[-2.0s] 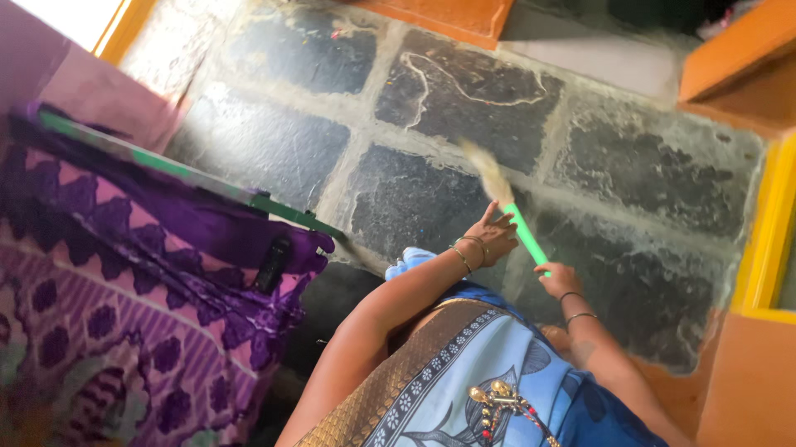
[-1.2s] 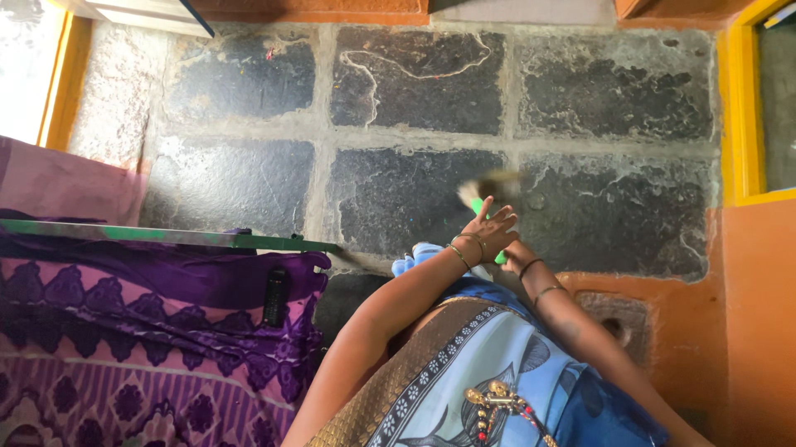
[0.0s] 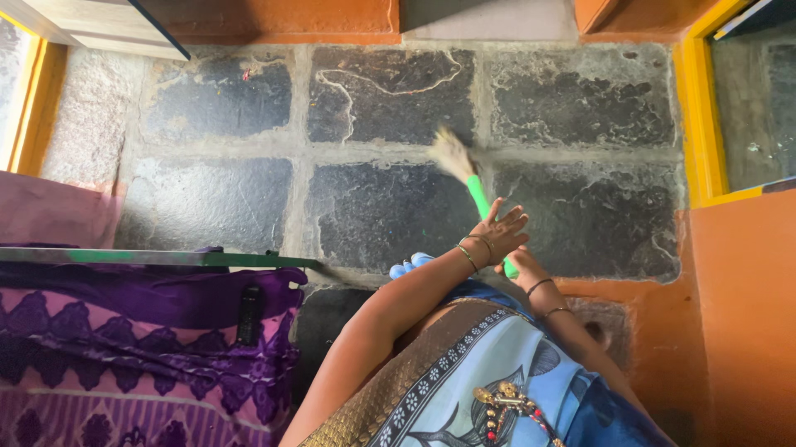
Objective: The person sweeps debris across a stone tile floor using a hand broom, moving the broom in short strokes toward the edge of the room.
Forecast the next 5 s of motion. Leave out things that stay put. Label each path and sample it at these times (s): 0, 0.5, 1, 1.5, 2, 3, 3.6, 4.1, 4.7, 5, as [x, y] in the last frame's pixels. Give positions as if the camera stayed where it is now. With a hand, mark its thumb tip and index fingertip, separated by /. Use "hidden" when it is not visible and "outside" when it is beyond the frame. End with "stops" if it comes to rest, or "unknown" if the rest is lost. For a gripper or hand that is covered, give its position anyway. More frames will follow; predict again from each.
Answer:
grass hand broom with green handle: [474, 184] [555, 230] [479, 172] [612, 230] [549, 200] [524, 198] [515, 147] [478, 180] [532, 148] [521, 186]
left hand: [500, 267]/[525, 240] [498, 249]/[518, 229] [508, 263]/[528, 237] [547, 256]/[563, 247] [573, 274]/[601, 252] [513, 237]/[530, 221] [456, 221]/[475, 203] [455, 212]/[473, 196] [463, 220]/[480, 204] [462, 222]/[477, 204]
right hand: [499, 245]/[499, 245] [523, 239]/[527, 239] [506, 246]/[504, 242] [568, 256]/[566, 259] [569, 253]/[565, 256] [515, 240]/[515, 243] [498, 207]/[502, 204] [483, 227]/[485, 228] [519, 206]/[521, 207] [513, 219]/[513, 219]

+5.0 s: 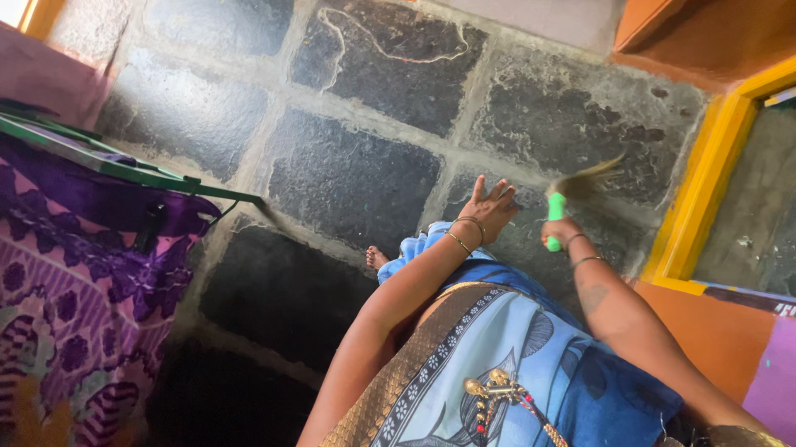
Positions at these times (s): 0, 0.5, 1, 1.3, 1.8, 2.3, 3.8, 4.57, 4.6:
grass hand broom with green handle: [556, 200] [498, 149] [548, 196] [466, 172] [514, 115] [551, 171] [439, 133] [417, 124] [411, 130]
left hand: [495, 223]/[514, 209] [508, 227]/[526, 218] [490, 217]/[507, 200] [479, 219]/[490, 193] [487, 195]/[501, 174] [467, 165]/[475, 144] [432, 163]/[436, 135] [427, 159]/[436, 136] [427, 158]/[436, 136]
right hand: [538, 231]/[539, 232] [525, 229]/[535, 200] [526, 210]/[527, 209] [483, 211]/[484, 212] [518, 180]/[522, 167] [533, 163]/[533, 169] [433, 155]/[434, 161] [421, 152]/[422, 155] [418, 155]/[418, 156]

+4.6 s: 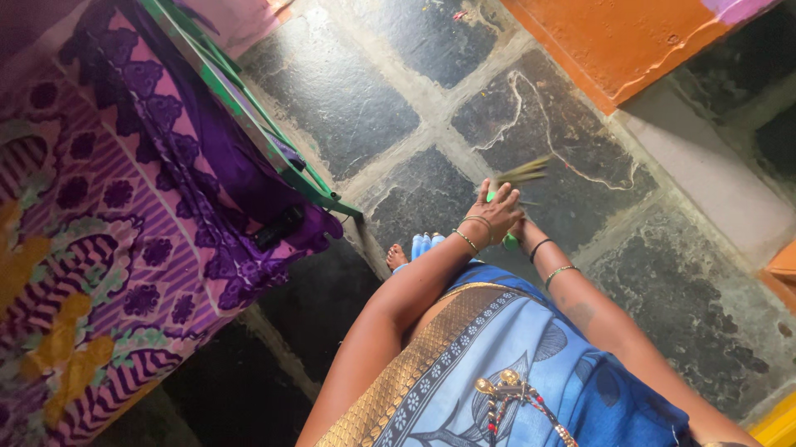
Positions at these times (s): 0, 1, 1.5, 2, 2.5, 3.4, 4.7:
grass hand broom with green handle: [495, 192] [491, 187] [440, 168] [493, 180] [441, 156] [493, 117] [458, 170]
left hand: [501, 229]/[520, 215] [501, 229]/[523, 212] [500, 227]/[522, 210] [490, 237]/[512, 222] [504, 215]/[529, 197] [525, 195]/[540, 178] [509, 189]/[525, 174]
right hand: [488, 218]/[487, 217] [546, 232]/[532, 230] [499, 232]/[499, 215] [538, 235]/[524, 225] [496, 209]/[498, 206] [536, 197]/[533, 185] [510, 206]/[515, 194]

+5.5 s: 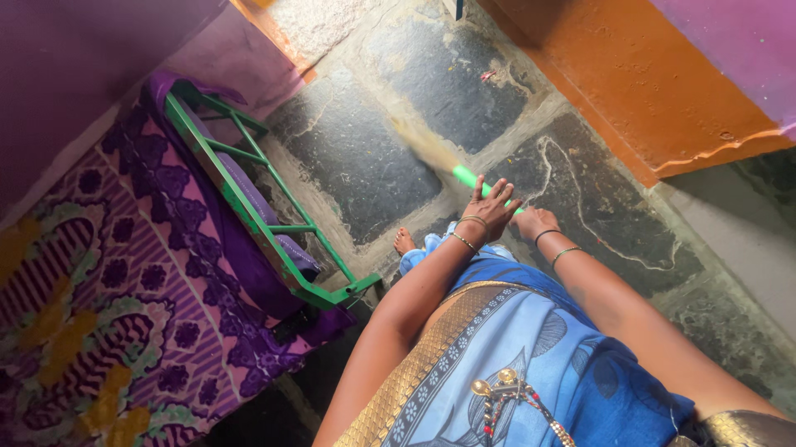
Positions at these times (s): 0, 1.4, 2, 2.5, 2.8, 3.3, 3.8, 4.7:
grass hand broom with green handle: [460, 173] [503, 151] [437, 174] [491, 129] [426, 137] [443, 152] [454, 106] [442, 118]
left hand: [503, 216]/[519, 200] [486, 204]/[502, 190] [488, 199]/[504, 184] [465, 191]/[480, 173] [465, 193]/[482, 173] [457, 190]/[473, 170] [454, 179]/[471, 164] [433, 159]/[449, 137]
right hand: [513, 225]/[517, 220] [538, 210]/[524, 196] [493, 210]/[491, 198] [522, 190]/[510, 178] [489, 198]/[484, 186] [496, 199]/[492, 193] [490, 174]/[483, 163] [492, 165]/[476, 159]

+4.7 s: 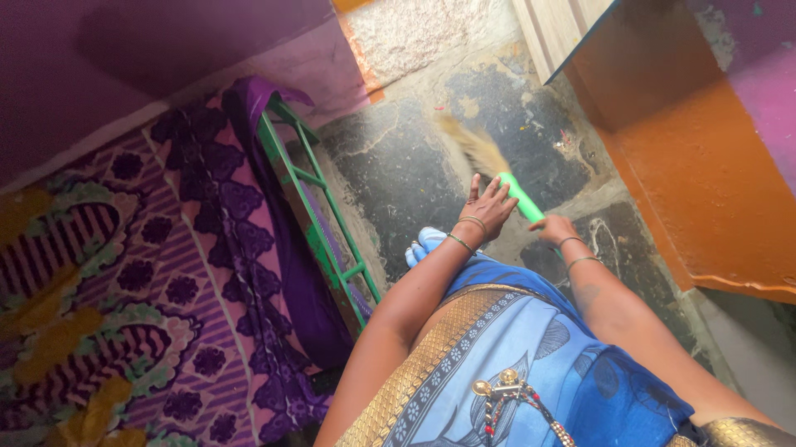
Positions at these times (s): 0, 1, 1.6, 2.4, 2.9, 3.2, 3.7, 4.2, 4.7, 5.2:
grass hand broom with green handle: [505, 179] [430, 164] [517, 126] [512, 170] [454, 142] [484, 162] [466, 112] [429, 110] [406, 47] [434, 60]
left hand: [494, 216]/[514, 199] [484, 194]/[505, 178] [496, 204]/[522, 191] [478, 209]/[507, 200] [472, 212]/[506, 199] [464, 198]/[495, 189] [465, 189]/[496, 171] [449, 144]/[473, 126] [426, 114]/[456, 105] [427, 101]/[449, 83]
right hand: [541, 236]/[526, 225] [483, 200]/[482, 191] [504, 206]/[506, 198] [501, 236]/[501, 222] [468, 214]/[470, 207] [481, 224]/[478, 213] [470, 190]/[472, 189] [469, 172]/[457, 166] [412, 127]/[423, 104] [432, 128]/[427, 118]

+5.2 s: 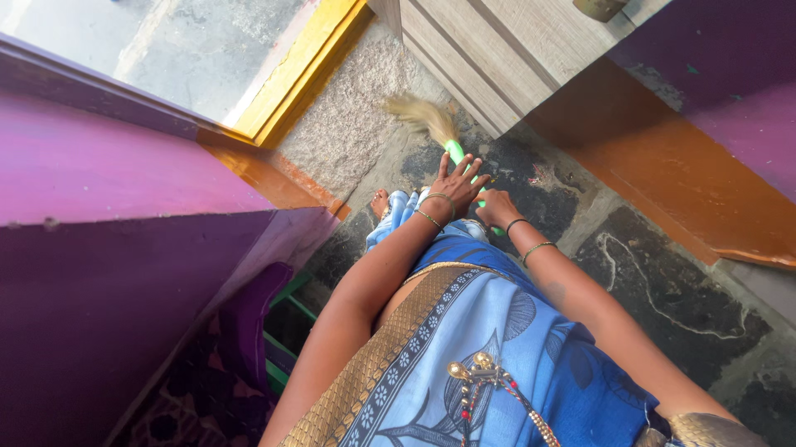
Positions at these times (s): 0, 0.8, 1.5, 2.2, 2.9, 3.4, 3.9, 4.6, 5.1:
grass hand broom with green handle: [453, 149] [416, 115] [416, 112] [430, 151] [526, 224] [590, 253] [582, 296] [686, 345] [651, 364]
left hand: [474, 200]/[488, 175] [464, 166]/[489, 144] [449, 182]/[476, 157] [467, 215]/[495, 197] [516, 277]/[544, 259] [550, 325]/[582, 309] [605, 381]/[645, 365] [656, 426]/[681, 418] [646, 427]/[681, 413]
right hand: [481, 211]/[471, 202] [459, 160]/[462, 143] [438, 155]/[442, 158] [446, 210]/[448, 208] [520, 275]/[516, 265] [564, 307]/[562, 298] [586, 364]/[586, 356] outside/[678, 431] [624, 402]/[619, 404]

